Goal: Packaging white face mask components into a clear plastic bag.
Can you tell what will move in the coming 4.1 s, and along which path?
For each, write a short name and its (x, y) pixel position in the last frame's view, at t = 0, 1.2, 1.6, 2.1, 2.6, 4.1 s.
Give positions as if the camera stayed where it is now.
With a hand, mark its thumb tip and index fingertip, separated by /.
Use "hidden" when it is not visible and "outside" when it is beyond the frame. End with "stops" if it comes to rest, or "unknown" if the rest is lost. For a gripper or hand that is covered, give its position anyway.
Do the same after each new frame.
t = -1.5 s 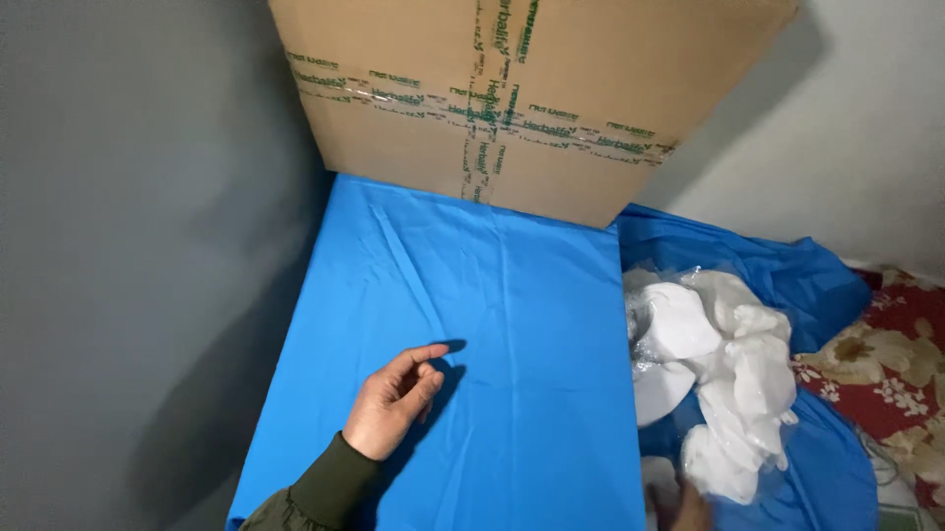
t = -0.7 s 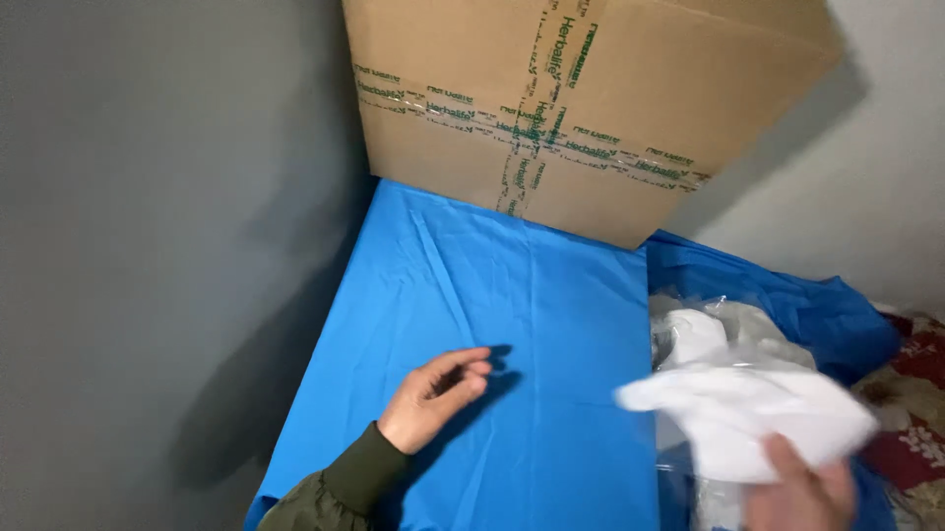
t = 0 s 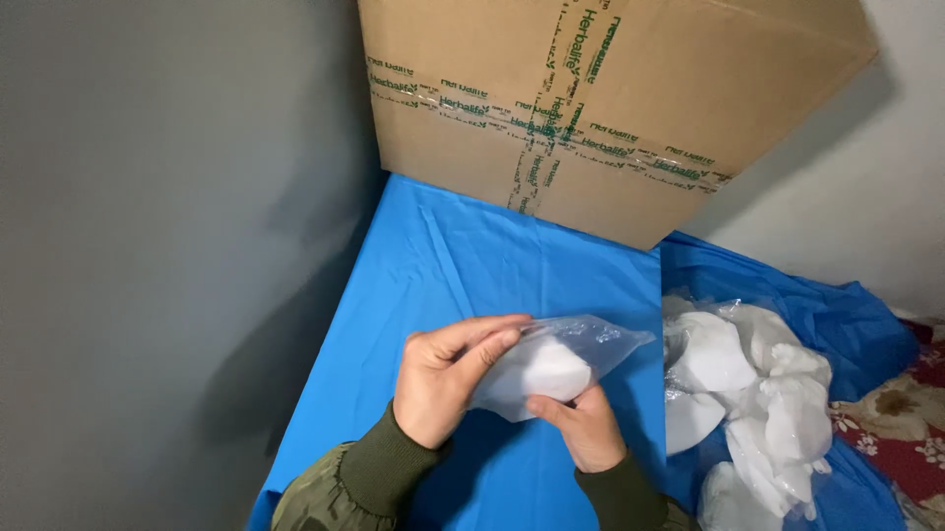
clear plastic bag: (549, 364) (420, 262) (413, 239) stops
stack of white face masks: (534, 372) (600, 354) (606, 316) (617, 306) stops
white face mask: hidden hidden hidden hidden (623, 299) (508, 367)
left hand: (512, 336)/(525, 322) (419, 227)/(365, 181) (476, 349)/(457, 297) (457, 322)/(449, 297) (460, 324)/(463, 314) (458, 349)/(452, 335)
right hand: (528, 398)/(537, 349) (608, 351)/(614, 339) (619, 323)/(656, 305) (636, 315)/(670, 299) (659, 320)/(668, 311) (638, 350)/(644, 326)

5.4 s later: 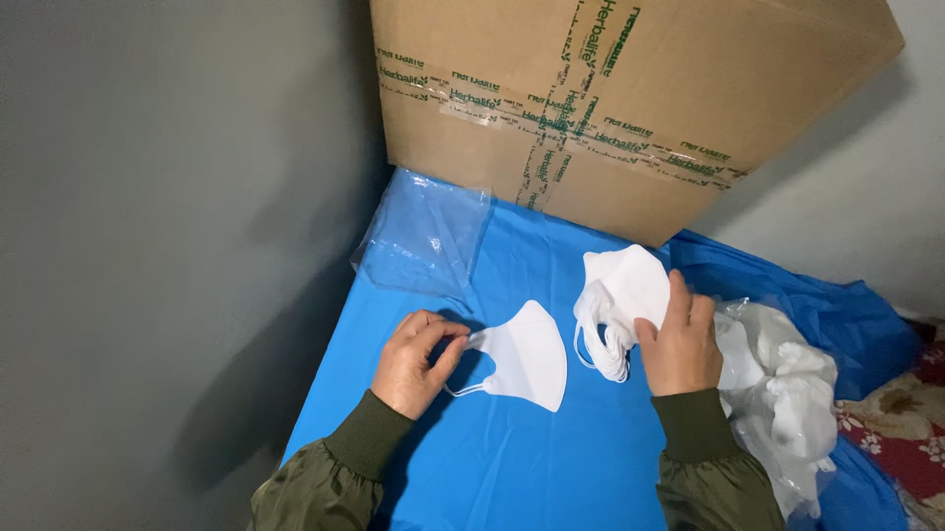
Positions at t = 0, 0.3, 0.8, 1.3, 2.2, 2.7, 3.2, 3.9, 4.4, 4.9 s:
white face mask: (629, 288) (627, 287) (584, 327) (527, 351) (525, 352) (525, 352) (525, 352) hidden hidden hidden
white face mask: hidden hidden hidden (634, 291) (634, 291) (633, 289) (546, 334) (524, 350) stops
left hand: (466, 336)/(465, 335) (465, 335)/(465, 333) (484, 376)/(477, 301) (461, 355)/(473, 329) (465, 335)/(464, 326) (459, 330)/(462, 330) (482, 378)/(477, 306) (456, 352)/(468, 331) (466, 356)/(468, 328) (465, 336)/(461, 323)
right hand: (642, 323)/(676, 277) (641, 324)/(666, 279) (631, 360)/(629, 327) (560, 370)/(565, 331) (650, 317)/(691, 288) (654, 315)/(675, 297) (593, 365)/(598, 325) (556, 371)/(557, 338) (577, 367)/(576, 338) (643, 318)/(683, 282)

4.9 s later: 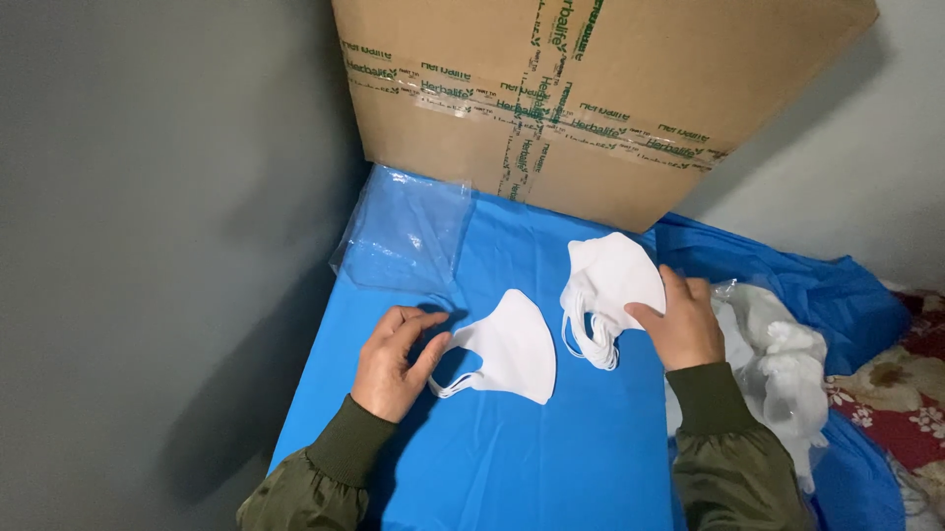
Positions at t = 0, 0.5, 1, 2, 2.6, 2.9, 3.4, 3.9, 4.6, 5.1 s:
white face mask: (620, 276) (617, 278) (508, 340) (510, 344) (512, 352) (512, 352) (512, 352) hidden hidden hidden
white face mask: hidden hidden hidden (619, 277) (619, 277) (616, 274) (570, 313) (515, 340) stops
left hand: (448, 334)/(444, 321) (448, 334)/(447, 321) (466, 365)/(464, 310) (449, 354)/(451, 321) (444, 332)/(443, 320) (446, 333)/(445, 321) (456, 360)/(447, 295) (451, 344)/(457, 319) (442, 349)/(452, 324) (458, 341)/(448, 323)
right hand: (629, 306)/(669, 267) (648, 300)/(656, 286) (559, 363)/(562, 317) (554, 363)/(545, 333) (631, 303)/(667, 272) (634, 307)/(663, 274) (617, 339)/(616, 317) (557, 364)/(557, 324) (551, 365)/(539, 335) (648, 305)/(663, 280)

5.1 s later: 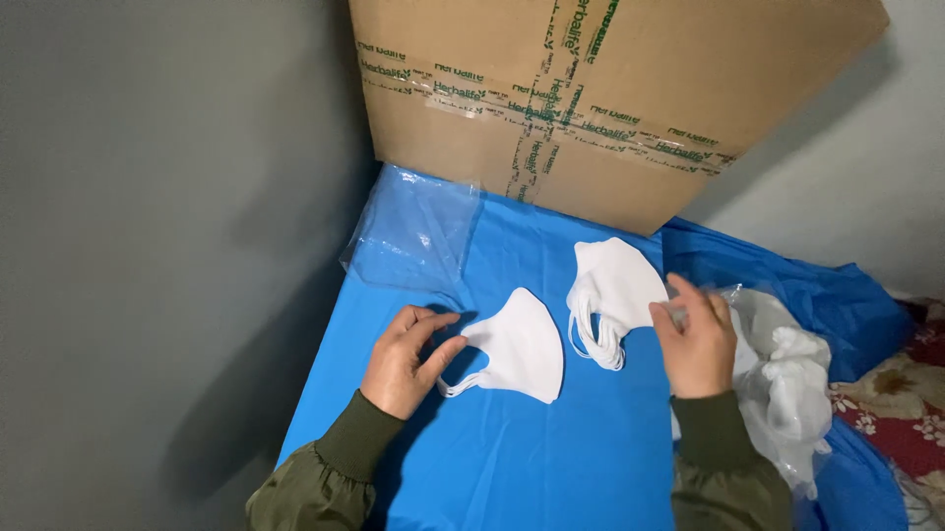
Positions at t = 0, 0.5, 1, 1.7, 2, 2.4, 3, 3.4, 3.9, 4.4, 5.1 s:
white face mask: (625, 282) (623, 276) (621, 275) (532, 329) (521, 339) (520, 344) (522, 345) (522, 345) (522, 345) hidden hidden
white face mask: hidden hidden hidden hidden (624, 280) (624, 280) (624, 280) (625, 276) (620, 281) (531, 333) (519, 344)
left hand: (465, 340)/(456, 322) (461, 336)/(457, 322) (463, 338)/(457, 324) (473, 367)/(464, 299) (459, 342)/(464, 316) (456, 357)/(464, 319) (464, 349)/(457, 318) (461, 337)/(454, 321) (457, 332)/(453, 318) (472, 360)/(464, 301) (456, 357)/(462, 322)
right hand: (654, 308)/(669, 283) (633, 308)/(671, 273) (632, 310)/(667, 269) (582, 359)/(580, 317) (561, 365)/(567, 320) (554, 366)/(550, 334) (631, 333)/(630, 311) (636, 307)/(673, 268) (648, 300)/(657, 285) (579, 366)/(577, 321) (555, 370)/(550, 334)

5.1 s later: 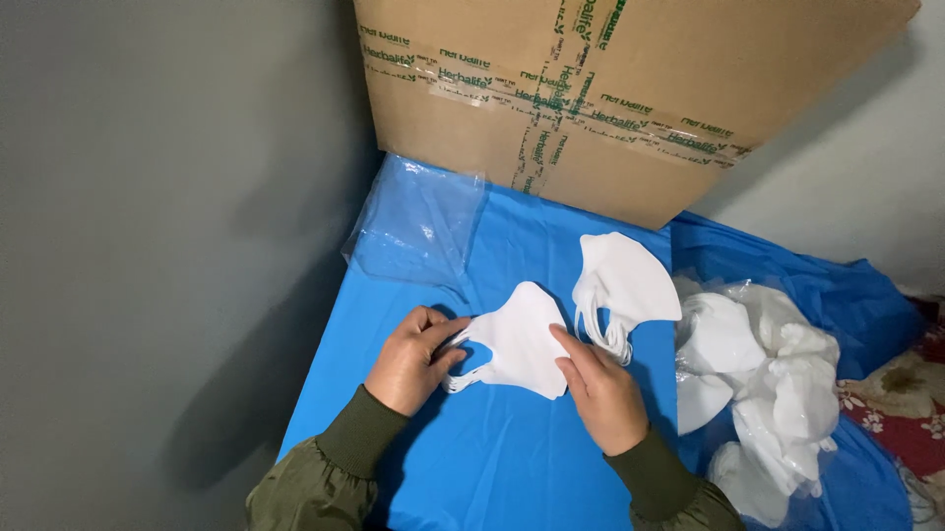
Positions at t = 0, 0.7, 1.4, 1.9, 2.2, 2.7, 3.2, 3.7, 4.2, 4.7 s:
white face mask: (633, 276) (633, 276) (631, 272) (628, 277) (544, 322) (526, 337) stops
left hand: (458, 352)/(465, 317) (464, 334)/(459, 315) (460, 330)/(457, 318) (467, 336)/(462, 310) (471, 364)/(455, 283) (460, 343)/(467, 315) (451, 343)/(463, 322) (472, 342)/(461, 316) stops
right hand: (559, 366)/(555, 329) (656, 301)/(680, 275) (641, 303)/(680, 264) (661, 295)/(669, 283) (597, 352)/(596, 311) (567, 364)/(570, 321) (562, 362)/(552, 333) (660, 315)/(659, 291) (646, 294)/(676, 266) (660, 291)/(669, 285)

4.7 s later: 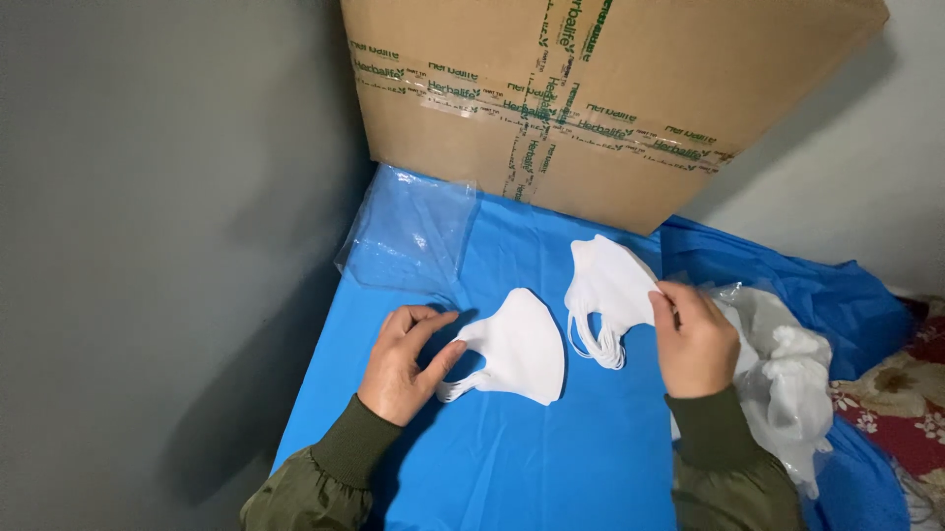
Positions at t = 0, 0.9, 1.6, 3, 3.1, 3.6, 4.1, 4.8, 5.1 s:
white face mask: (619, 280) (521, 343) (520, 345) hidden hidden hidden hidden hidden hidden
white face mask: hidden (623, 281) (623, 281) (535, 330) (516, 336) (520, 343) stops
left hand: (464, 344)/(456, 318) (456, 354)/(461, 320) (460, 359)/(458, 317) (467, 369)/(458, 299) (466, 363)/(456, 299) (458, 355)/(461, 318) (450, 348)/(464, 324) (467, 347)/(452, 318) (469, 347)/(452, 317)
right hand: (651, 296)/(660, 289) (560, 367)/(562, 327) (569, 363)/(565, 332) (590, 364)/(578, 329) (568, 368)/(559, 326) (561, 369)/(565, 324) (554, 368)/(546, 334) (636, 298)/(669, 262) (630, 301)/(661, 268)

